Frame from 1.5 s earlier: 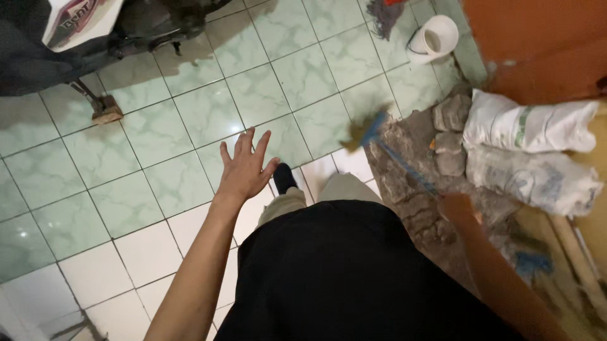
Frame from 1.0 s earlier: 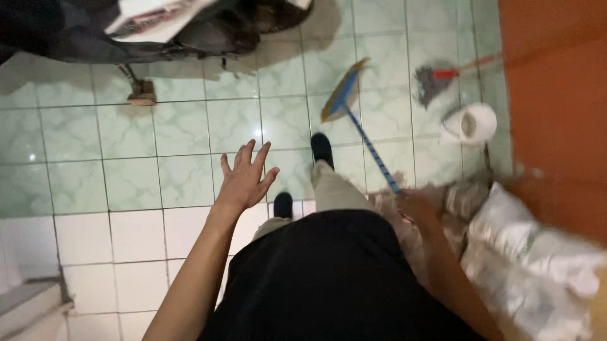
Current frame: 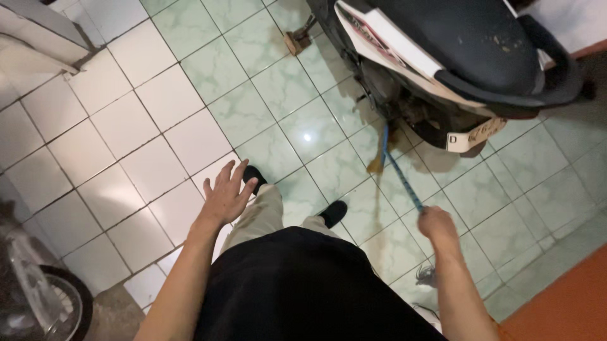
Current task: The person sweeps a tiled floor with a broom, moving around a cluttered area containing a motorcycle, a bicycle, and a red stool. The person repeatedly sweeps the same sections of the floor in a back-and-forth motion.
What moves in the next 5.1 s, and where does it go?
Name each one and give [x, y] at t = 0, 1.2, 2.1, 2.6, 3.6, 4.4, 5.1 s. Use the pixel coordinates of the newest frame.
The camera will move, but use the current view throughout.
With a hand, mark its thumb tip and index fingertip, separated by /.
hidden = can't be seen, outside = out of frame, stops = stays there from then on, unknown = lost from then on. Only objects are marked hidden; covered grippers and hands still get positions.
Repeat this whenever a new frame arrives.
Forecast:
blue-handled broom: [394, 165] outside outside outside outside outside outside
left hand: [255, 181]/[245, 161] [103, 20]/[82, 8] outside outside outside outside outside
right hand: [424, 213]/[424, 215] [261, 12]/[263, 14] outside outside outside outside outside

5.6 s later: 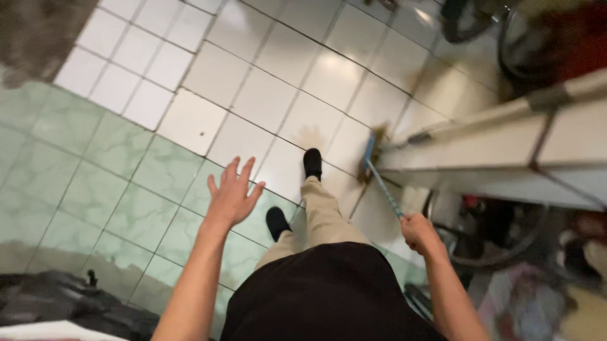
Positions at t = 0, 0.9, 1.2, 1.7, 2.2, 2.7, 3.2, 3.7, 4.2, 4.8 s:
blue-handled broom: [377, 177] [323, 52] [370, 53] outside outside outside outside outside outside outside
left hand: [262, 185]/[251, 159] [223, 64]/[205, 44] [185, 27]/[170, 10] outside outside outside outside outside outside outside
right hand: [403, 217]/[399, 226] [390, 90]/[390, 95] [389, 76]/[393, 83] outside outside outside outside outside outside outside

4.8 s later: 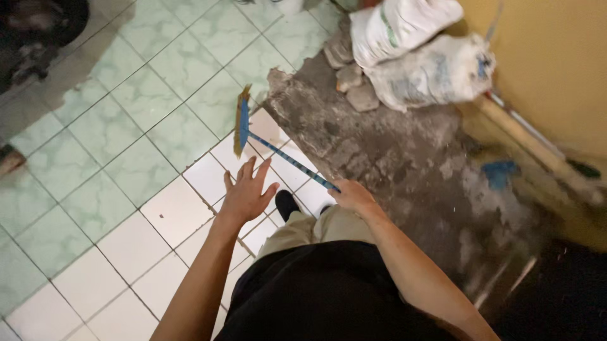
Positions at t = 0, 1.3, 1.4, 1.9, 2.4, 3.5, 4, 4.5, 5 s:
blue-handled broom: [271, 148] [235, 23] [252, 15] outside [16, 54] outside outside outside outside
left hand: [276, 186]/[266, 161] [174, 26]/[153, 11] [165, 11]/outside [99, 2]/outside outside outside outside outside outside
right hand: [329, 192]/[330, 190] [294, 25]/[297, 32] [306, 20]/[315, 32] outside [65, 14]/[73, 21] outside outside outside outside

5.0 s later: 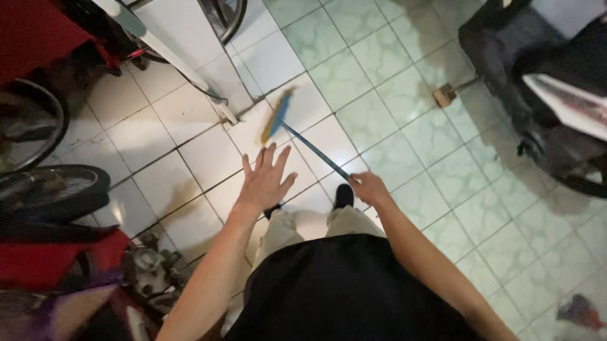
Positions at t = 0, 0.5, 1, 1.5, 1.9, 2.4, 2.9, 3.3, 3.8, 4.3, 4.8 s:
blue-handled broom: [303, 140] [376, 172] [385, 128] [344, 28] [403, 103] outside outside outside outside outside [382, 42]
left hand: [295, 175]/[287, 146] [290, 130]/[293, 96] [325, 52]/[326, 21] outside outside outside outside outside outside outside outside
right hand: [349, 179]/[351, 177] [408, 224]/[405, 226] [399, 181]/[398, 183] [363, 76]/[365, 81] [402, 147]/[397, 157] [390, 32]/[391, 38] outside outside outside outside [373, 81]/[369, 90]

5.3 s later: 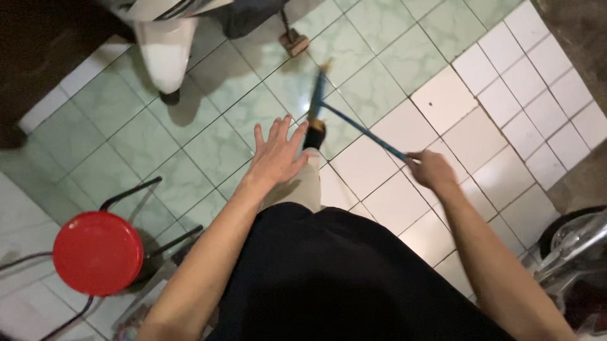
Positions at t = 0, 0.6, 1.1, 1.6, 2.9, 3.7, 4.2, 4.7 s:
blue-handled broom: [347, 120] [376, 99] [545, 105] [530, 61] outside outside outside outside
left hand: [307, 156]/[303, 123] [383, 92]/[375, 63] [480, 66]/[478, 36] outside/[604, 31] outside outside outside outside
right hand: [406, 161]/[407, 156] [436, 128]/[435, 132] [599, 138]/[597, 143] [584, 91]/[573, 92] outside outside outside outside

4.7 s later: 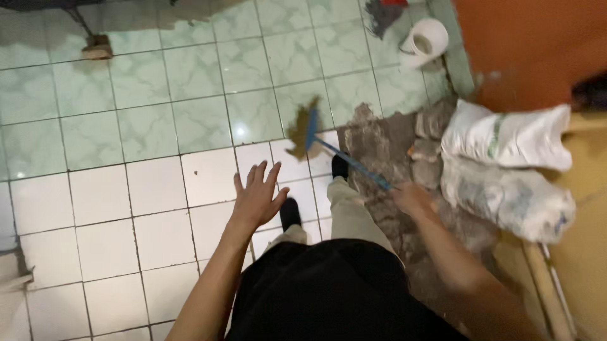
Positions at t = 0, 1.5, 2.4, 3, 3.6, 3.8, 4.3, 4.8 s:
blue-handled broom: [338, 152] [203, 52] [23, 143] outside outside outside outside outside
left hand: [286, 190]/[277, 164] [142, 106]/[118, 99] outside outside outside outside outside outside
right hand: [392, 192]/[395, 191] [266, 28]/[269, 35] [67, 94]/[78, 99] outside/[7, 110] outside outside outside outside

